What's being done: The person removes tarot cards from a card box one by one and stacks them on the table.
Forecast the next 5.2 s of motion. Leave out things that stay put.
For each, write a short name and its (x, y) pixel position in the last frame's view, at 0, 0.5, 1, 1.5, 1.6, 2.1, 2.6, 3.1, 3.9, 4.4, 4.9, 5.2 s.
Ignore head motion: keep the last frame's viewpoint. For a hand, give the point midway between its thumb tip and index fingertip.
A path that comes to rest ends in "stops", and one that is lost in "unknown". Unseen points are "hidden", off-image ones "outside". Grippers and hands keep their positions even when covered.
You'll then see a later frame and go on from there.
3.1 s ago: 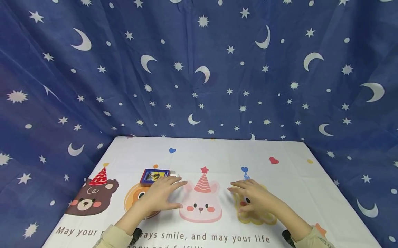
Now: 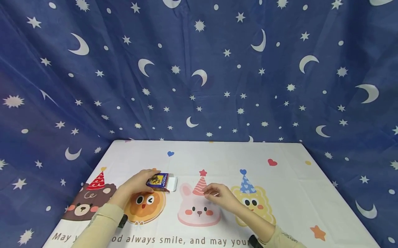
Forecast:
blue tarot card box: (156, 181) (157, 182) (160, 182) (166, 184) (167, 184) (172, 185) stops
left hand: (157, 182) (158, 184) (161, 183) (167, 185) (168, 185) (174, 186) stops
right hand: (203, 193) (202, 195) (201, 196) (198, 194) (198, 192) (196, 186) (195, 182) (192, 183) stops

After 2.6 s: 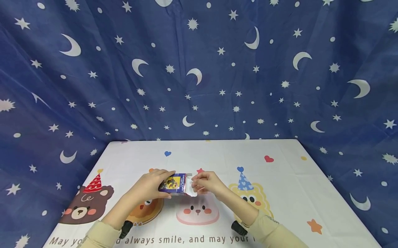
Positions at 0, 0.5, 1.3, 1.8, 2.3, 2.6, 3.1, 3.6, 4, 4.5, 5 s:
blue tarot card box: (172, 183) (172, 184) (173, 184) (172, 185) (171, 183) (171, 184) (171, 182) (167, 182) (163, 181) (160, 181) (157, 183)
tarot card with yellow background: hidden hidden (188, 183) (189, 185) (190, 184) (190, 184) (192, 182) (193, 181) (195, 176) (200, 177) (204, 177)
left hand: (173, 184) (173, 185) (174, 185) (173, 185) (172, 185) (171, 185) (172, 184) (169, 183) (164, 183) (162, 182) (159, 185)
right hand: (192, 181) (189, 182) (187, 185) (188, 185) (192, 183) (190, 184) (191, 187) (197, 185) (202, 179) (207, 175) (210, 174)

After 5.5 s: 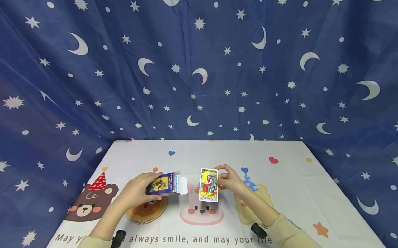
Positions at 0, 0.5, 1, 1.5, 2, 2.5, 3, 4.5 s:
blue tarot card box: (160, 184) (159, 185) (160, 185) (161, 185) (162, 185) (161, 185) (161, 186) (171, 184)
tarot card with yellow background: (209, 185) (212, 187) (212, 188) (213, 189) (213, 188) (213, 189) (213, 189) (213, 194)
tarot card with red figure and pale blue sky: (176, 183) (175, 184) (176, 185) (177, 185) (178, 184) (177, 185) (177, 186) (187, 184)
left hand: (161, 186) (161, 186) (162, 187) (163, 187) (163, 186) (163, 186) (162, 187) (172, 185)

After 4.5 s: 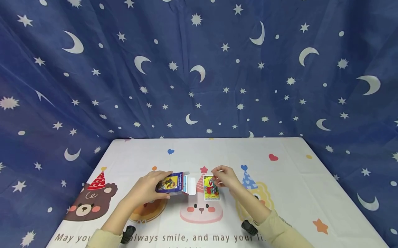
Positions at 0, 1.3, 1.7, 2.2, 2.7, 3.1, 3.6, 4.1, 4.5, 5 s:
blue tarot card box: (169, 183) (174, 184) (176, 184) (178, 184) (179, 183) (177, 182) (175, 183) (172, 181) (168, 182) (163, 182)
tarot card with red figure and pale blue sky: (185, 183) (191, 184) (192, 186) (194, 186) (195, 184) (194, 184) (195, 183) (196, 180) (197, 178) (200, 176)
left hand: (170, 184) (176, 185) (178, 186) (180, 185) (180, 184) (179, 183) (177, 183) (174, 183) (170, 183) (166, 183)
right hand: (212, 173) (194, 181) (194, 183) (193, 185) (194, 185) (194, 185) (197, 184) (201, 181) (206, 177) (210, 173)

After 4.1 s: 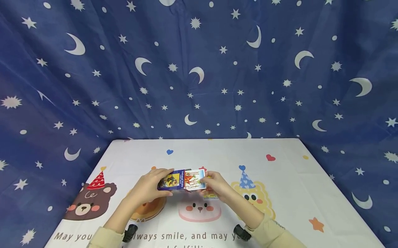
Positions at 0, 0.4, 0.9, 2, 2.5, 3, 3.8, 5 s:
blue tarot card box: (171, 180) (167, 181) (163, 181) stops
tarot card with red figure and pale blue sky: (195, 179) (196, 177) (199, 175) (208, 180) (210, 181) (213, 182) (211, 186) (211, 187)
left hand: (173, 182) (169, 182) (165, 182) stops
right hand: (200, 180) (204, 176) (209, 173) (215, 173) (217, 170) (217, 170) (213, 175) (215, 177)

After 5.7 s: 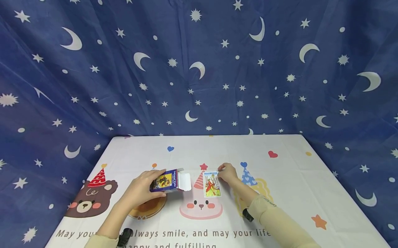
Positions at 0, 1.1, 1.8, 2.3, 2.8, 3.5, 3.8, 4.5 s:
blue tarot card box: (163, 181) (162, 182) (163, 182) (165, 182) (173, 182) (179, 184) (180, 184) (181, 180)
left hand: (165, 182) (165, 183) (165, 183) (166, 184) (175, 183) (180, 185) (181, 184) (182, 181)
right hand: (218, 174) (219, 175) (219, 179) (219, 177) (211, 174) (200, 180) (198, 180) (196, 178)

